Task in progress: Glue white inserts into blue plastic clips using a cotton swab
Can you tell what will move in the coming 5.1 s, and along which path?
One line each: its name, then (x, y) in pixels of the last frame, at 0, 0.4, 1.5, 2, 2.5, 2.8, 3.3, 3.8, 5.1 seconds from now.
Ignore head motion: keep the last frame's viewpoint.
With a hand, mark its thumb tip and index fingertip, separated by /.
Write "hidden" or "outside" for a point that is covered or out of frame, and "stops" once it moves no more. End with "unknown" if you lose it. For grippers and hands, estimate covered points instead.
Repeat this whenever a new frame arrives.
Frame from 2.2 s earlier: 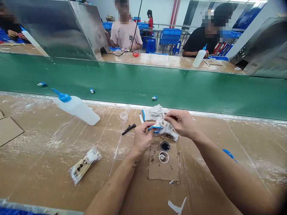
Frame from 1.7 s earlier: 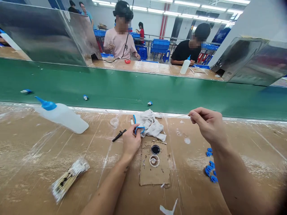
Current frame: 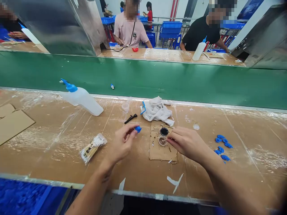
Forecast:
wooden cotton swab: (165, 140) (160, 139) (170, 136) (177, 131) (169, 130) (167, 131) (165, 132) (172, 132) (162, 137)
blue clip with white insert: (138, 129) (137, 119) (146, 126) (150, 129) (156, 135) (156, 136) (156, 136) (155, 135) (155, 132)
left hand: (137, 130)/(141, 126) (144, 123)/(142, 117) (150, 126)/(150, 123) (157, 134)/(156, 128) (163, 143)/(160, 133) (164, 146)/(160, 134) (164, 146)/(160, 135) (163, 143)/(158, 135) (160, 136)/(157, 131)
right hand: (168, 138)/(170, 142) (164, 139)/(161, 143) (176, 132)/(182, 133) (184, 129)/(191, 130) (180, 128)/(188, 129) (176, 130)/(183, 130) (173, 131)/(180, 132) (184, 135)/(190, 138) (203, 139)/(203, 138)

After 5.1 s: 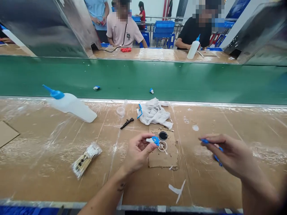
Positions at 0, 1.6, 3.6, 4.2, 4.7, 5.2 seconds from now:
blue clip with white insert: (153, 141) (162, 159) hidden hidden hidden hidden
blue clip with white insert: (152, 91) (152, 91) hidden hidden (132, 148) (131, 149)
small blue plastic clip cover: (204, 141) (165, 166) hidden hidden hidden hidden
left hand: (159, 143)/(155, 137) (166, 173)/(165, 165) unknown
right hand: (205, 143)/(205, 142) (166, 176)/(163, 149) outside unknown

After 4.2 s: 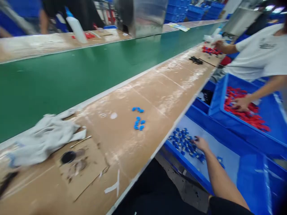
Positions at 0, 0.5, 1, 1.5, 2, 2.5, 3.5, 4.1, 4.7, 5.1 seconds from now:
white work glove with blue cuff: (45, 145) (45, 145) (45, 145) (28, 155) (29, 167) (30, 171) (35, 168) (34, 166) (32, 172) (36, 165)
wooden cotton swab: (89, 160) (89, 160) (89, 160) (88, 157) (51, 137) (46, 149) (51, 152) (56, 138) (43, 155) (42, 149)

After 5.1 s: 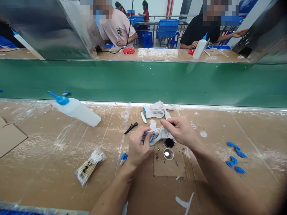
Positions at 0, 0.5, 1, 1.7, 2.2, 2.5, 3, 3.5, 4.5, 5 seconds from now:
white work glove with blue cuff: (158, 134) (155, 130) (155, 129) (153, 130) (156, 130) (153, 127) (154, 130) (157, 133) (155, 124) (161, 116)
wooden cotton swab: (158, 124) (170, 118) (159, 125) (152, 131) (168, 121) (158, 126) (154, 132) (166, 122) (190, 112) (211, 123)
left hand: (151, 131)/(152, 133) (146, 127)/(148, 128) (147, 126)/(148, 127) (146, 131)/(148, 132) (145, 130)/(146, 131) (145, 130)/(147, 129) (148, 134)/(150, 133) (144, 130)/(145, 127) (143, 117)/(141, 117) (149, 110)/(147, 110)
right hand: (161, 121)/(176, 131) (175, 115)/(176, 120) (166, 121)/(165, 124) (157, 128)/(160, 134) (175, 115)/(178, 124) (166, 121)/(165, 125) (160, 126)/(161, 130) (175, 115)/(175, 121) (195, 109)/(197, 117) (222, 119)/(218, 126)

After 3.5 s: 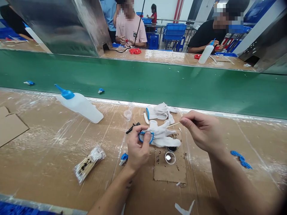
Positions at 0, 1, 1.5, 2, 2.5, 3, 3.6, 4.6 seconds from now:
white work glove with blue cuff: (160, 135) (158, 126) (165, 118) (162, 119) stops
wooden cotton swab: (172, 125) (198, 116) (220, 130) (208, 141) (197, 150) (207, 154) (183, 158) (173, 159)
blue clip with white insert: (101, 91) (101, 91) (101, 91) (101, 91) (101, 91) (132, 87) (155, 183) (153, 150)
left hand: (148, 131)/(148, 128) (147, 118)/(145, 118) (153, 111)/(151, 111) (136, 132)/(134, 125) (127, 103)/(128, 102) (138, 88)/(136, 85) (143, 162)/(150, 156) (157, 147)/(153, 139)
right hand: (181, 118)/(181, 124) (203, 113)/(205, 122) (230, 126)/(225, 133) (219, 142)/(217, 143) (205, 149)/(210, 150) (215, 154)/(223, 157) (188, 156)/(189, 159) (177, 158)/(177, 162)

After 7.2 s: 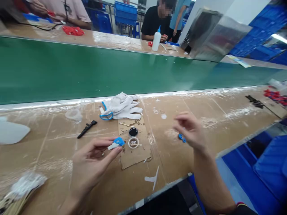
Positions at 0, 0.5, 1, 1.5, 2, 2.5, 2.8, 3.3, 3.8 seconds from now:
blue clip with white insert: (117, 143) (126, 145) (130, 150) (131, 150) (119, 143) (112, 140) (117, 143) (133, 150) (136, 152)
small blue plastic clip cover: hidden (184, 131) (144, 150) (143, 151) (136, 151) (144, 147) (161, 143) (140, 155) (138, 155)
left hand: (122, 146)/(115, 143) (132, 149)/(127, 141) (135, 156)/(133, 146) (133, 156)/(133, 146) (123, 147)/(121, 139) (115, 142)/(112, 136) (121, 147)/(119, 140) (135, 155)/(134, 146) (139, 160)/(139, 153)
right hand: (171, 127)/(170, 123) (183, 131)/(181, 132) (141, 153)/(142, 154) (142, 156)/(145, 155) (162, 145)/(161, 145) (144, 147)/(143, 147) (161, 143)/(160, 143) (146, 152)/(138, 152) (139, 153)/(138, 151)

